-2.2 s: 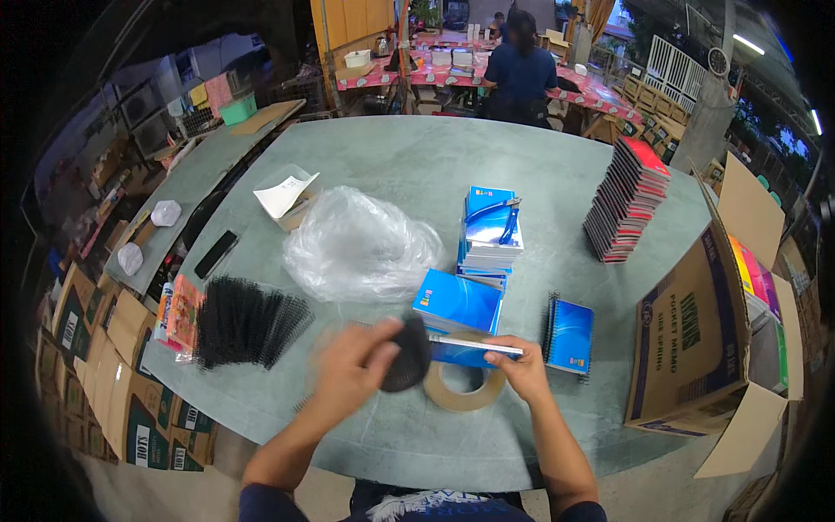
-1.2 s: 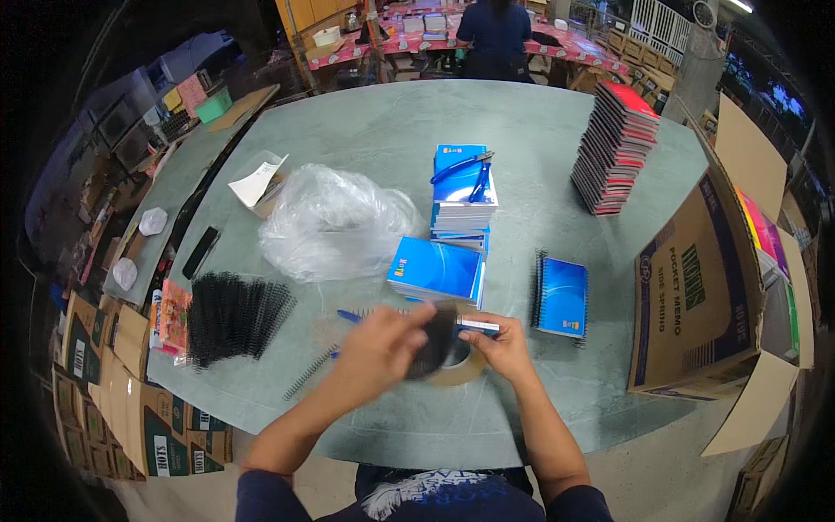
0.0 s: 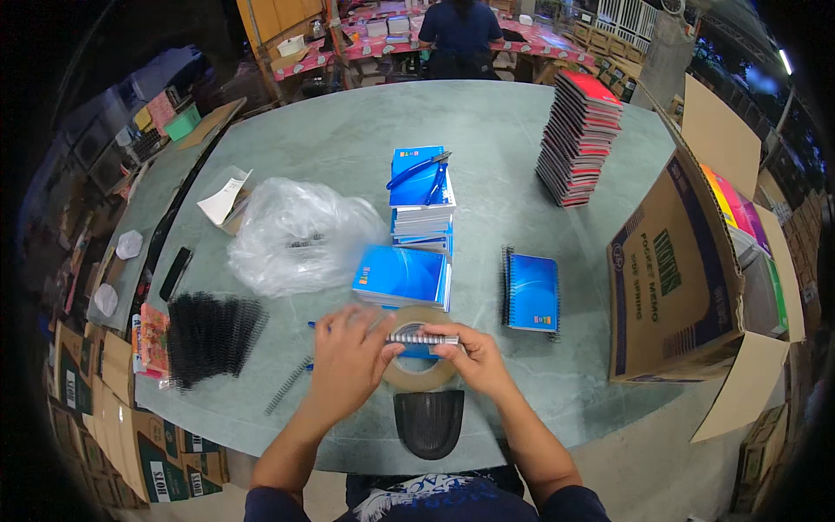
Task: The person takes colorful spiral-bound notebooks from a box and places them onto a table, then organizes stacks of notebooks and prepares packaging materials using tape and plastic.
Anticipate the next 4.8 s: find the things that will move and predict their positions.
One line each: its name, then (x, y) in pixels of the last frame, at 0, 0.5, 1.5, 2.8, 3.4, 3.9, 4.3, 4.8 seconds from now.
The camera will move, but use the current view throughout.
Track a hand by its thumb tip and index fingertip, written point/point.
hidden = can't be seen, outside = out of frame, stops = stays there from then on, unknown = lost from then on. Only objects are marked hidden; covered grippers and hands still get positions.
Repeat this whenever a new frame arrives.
blue pocket notebook: (414, 345) (426, 338) (419, 325) (489, 297) (531, 292) stops
black spiral binding coil: (404, 338) (424, 330) (407, 316) hidden hidden hidden hidden hidden
left hand: (394, 348)/(387, 316) (416, 344)/(413, 319) (461, 339)/(458, 317) (481, 379)/(492, 349) (419, 369)/(421, 344) (524, 483)/(553, 469) outside (339, 383)/(354, 373)
right hand: (433, 350)/(424, 334) (446, 342)/(446, 322) (456, 334)/(452, 329) (504, 312)/(503, 288) (552, 302)/(557, 279) (579, 292)/(585, 263) (378, 304)/(371, 287) (382, 306)/(369, 280)

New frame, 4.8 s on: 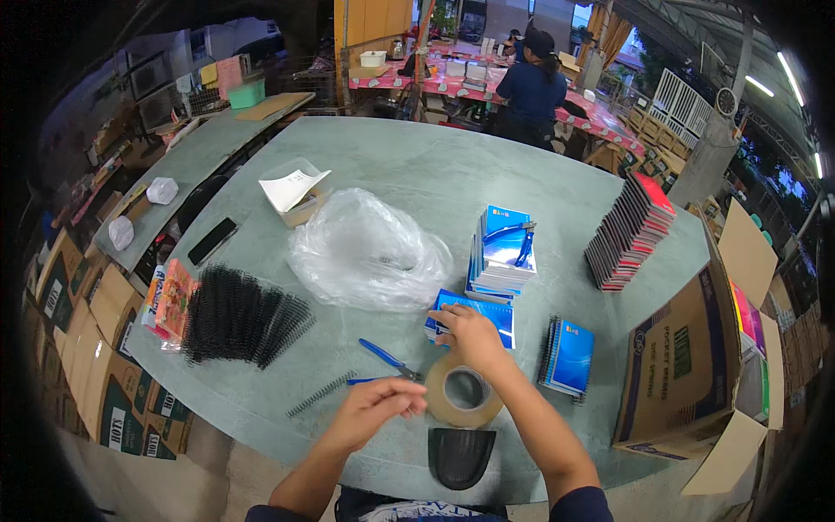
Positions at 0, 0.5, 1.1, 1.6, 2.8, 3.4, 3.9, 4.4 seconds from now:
blue pocket notebook: (472, 317) (449, 333) (473, 377) (480, 369) stops
black spiral binding coil: (321, 394) (321, 394) (321, 394) (321, 394) (417, 368) (395, 364) (390, 357) (403, 345)
left hand: (402, 403)/(417, 396) (414, 358)/(425, 345) (458, 386)/(459, 373) (407, 379)/(406, 362) (414, 368)/(419, 363) (423, 362)/(423, 347) (426, 368)/(420, 354) (367, 386)/(391, 356)
right hand: (438, 341)/(434, 314) (490, 320)/(484, 303) (479, 386)/(487, 375) (474, 380)/(469, 363) (455, 363)/(452, 355) (455, 370)/(447, 362) (440, 365)/(444, 348) (438, 362)/(444, 348)

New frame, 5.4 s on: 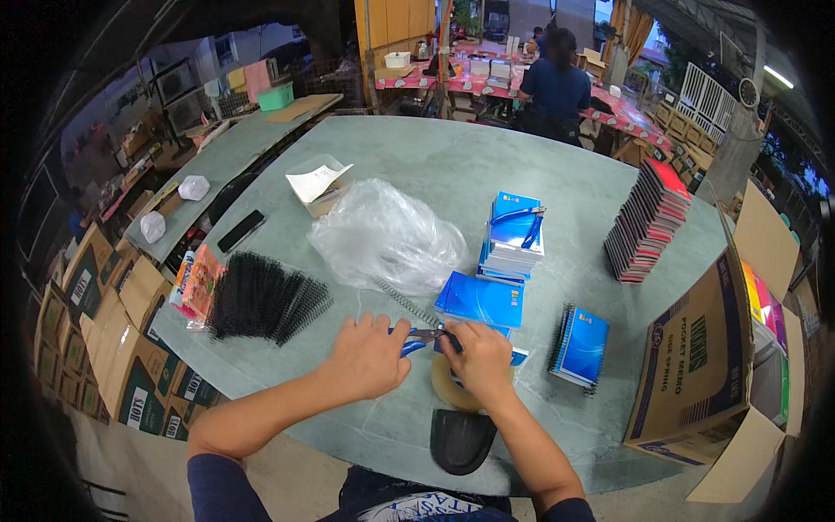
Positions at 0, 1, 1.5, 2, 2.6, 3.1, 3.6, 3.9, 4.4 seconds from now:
black rubber pad: (462, 440) (469, 442) (431, 390) (434, 364) (461, 358) (466, 372) (471, 381) (474, 358) (461, 445)
blue-handled cutting pliers: (414, 338) (371, 348) stops
black spiral binding coil: (410, 305) (418, 345) (424, 325) (430, 329) (424, 326) (445, 325) (454, 328) (447, 333) (457, 322)
left hand: (395, 362)/(399, 330) (460, 442)/(445, 415) (418, 368)/(425, 345) (414, 355)/(428, 326) (437, 350)/(452, 321) (444, 364)/(464, 337) (452, 372)/(468, 347) (455, 346)/(464, 317) (469, 441)/(467, 418)
right hand: (441, 341)/(446, 330) (433, 348)/(444, 327) (485, 344)/(487, 335) (482, 354)/(483, 339) (480, 363)/(479, 348) (487, 364)/(487, 346) (490, 363)/(487, 347) (484, 371)/(483, 351) (507, 359)/(512, 343)

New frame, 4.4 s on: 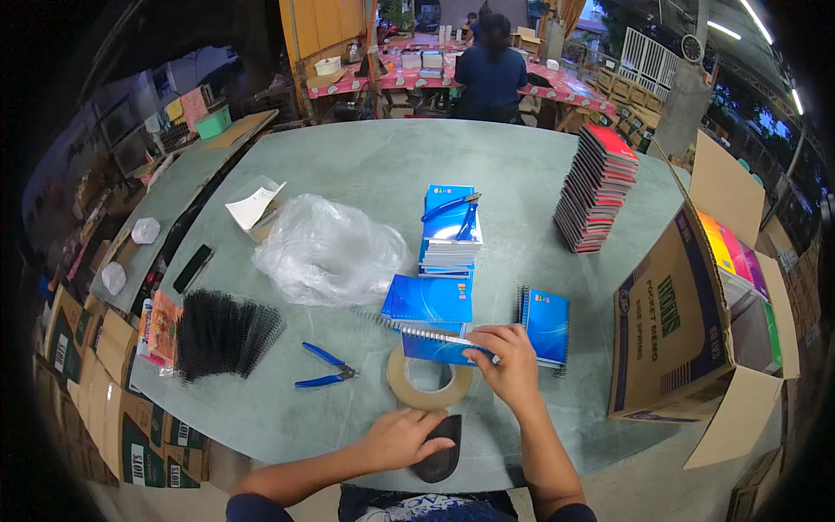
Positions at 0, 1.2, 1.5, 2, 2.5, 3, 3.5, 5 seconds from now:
black rubber pad: (437, 448) (423, 449) (423, 449) (427, 450) (423, 361) (431, 346) (439, 454) (439, 454)
blue pocket notebook: (444, 346) (435, 349) (434, 346) (438, 349) (453, 348) (458, 352) (437, 349) (486, 344)
black spiral binding coil: (404, 328) (395, 344) (398, 342) (393, 341) (393, 331) (413, 337) (430, 342) (485, 343)
left hand: (446, 442)/(440, 419) (429, 358)/(421, 340) (421, 360)/(415, 345) (420, 445)/(406, 422) (408, 362)/(417, 329) (416, 343)/(424, 313) (451, 398)/(445, 376) (469, 358)/(473, 338)
right hand: (467, 355)/(467, 339) (443, 359)/(452, 343) (444, 357)/(450, 341) (458, 354)/(462, 338) (450, 357)/(450, 342) (453, 361)/(449, 344) (455, 359)/(452, 339) (496, 362)/(492, 341)

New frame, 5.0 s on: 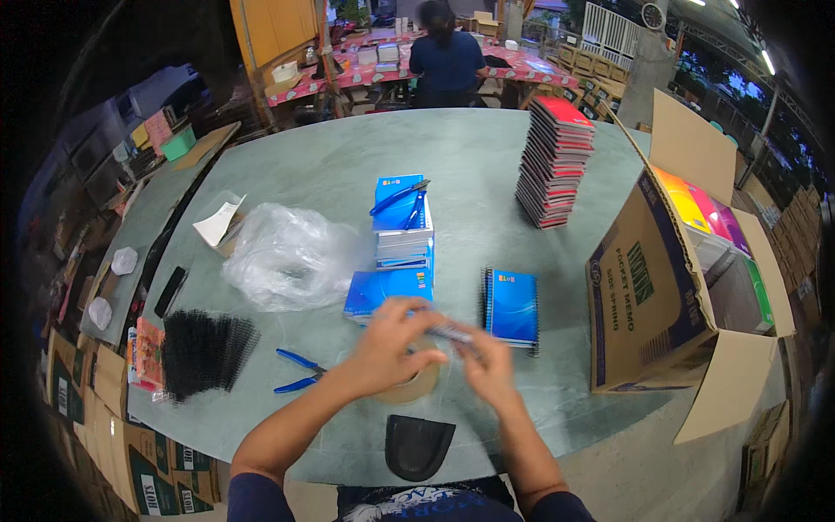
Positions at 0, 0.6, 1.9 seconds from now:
blue pocket notebook: (441, 331) (511, 302) (489, 310)
blue pocket notebook: (389, 288) (389, 288) (386, 333)
black spiral binding coil: (441, 330) (485, 302) (462, 313)
left hand: (428, 346)/(429, 327) (364, 332)/(367, 317) (244, 381)/(236, 374)
right hand: (461, 347)/(453, 327) (489, 341)/(497, 319) (383, 330)/(383, 323)

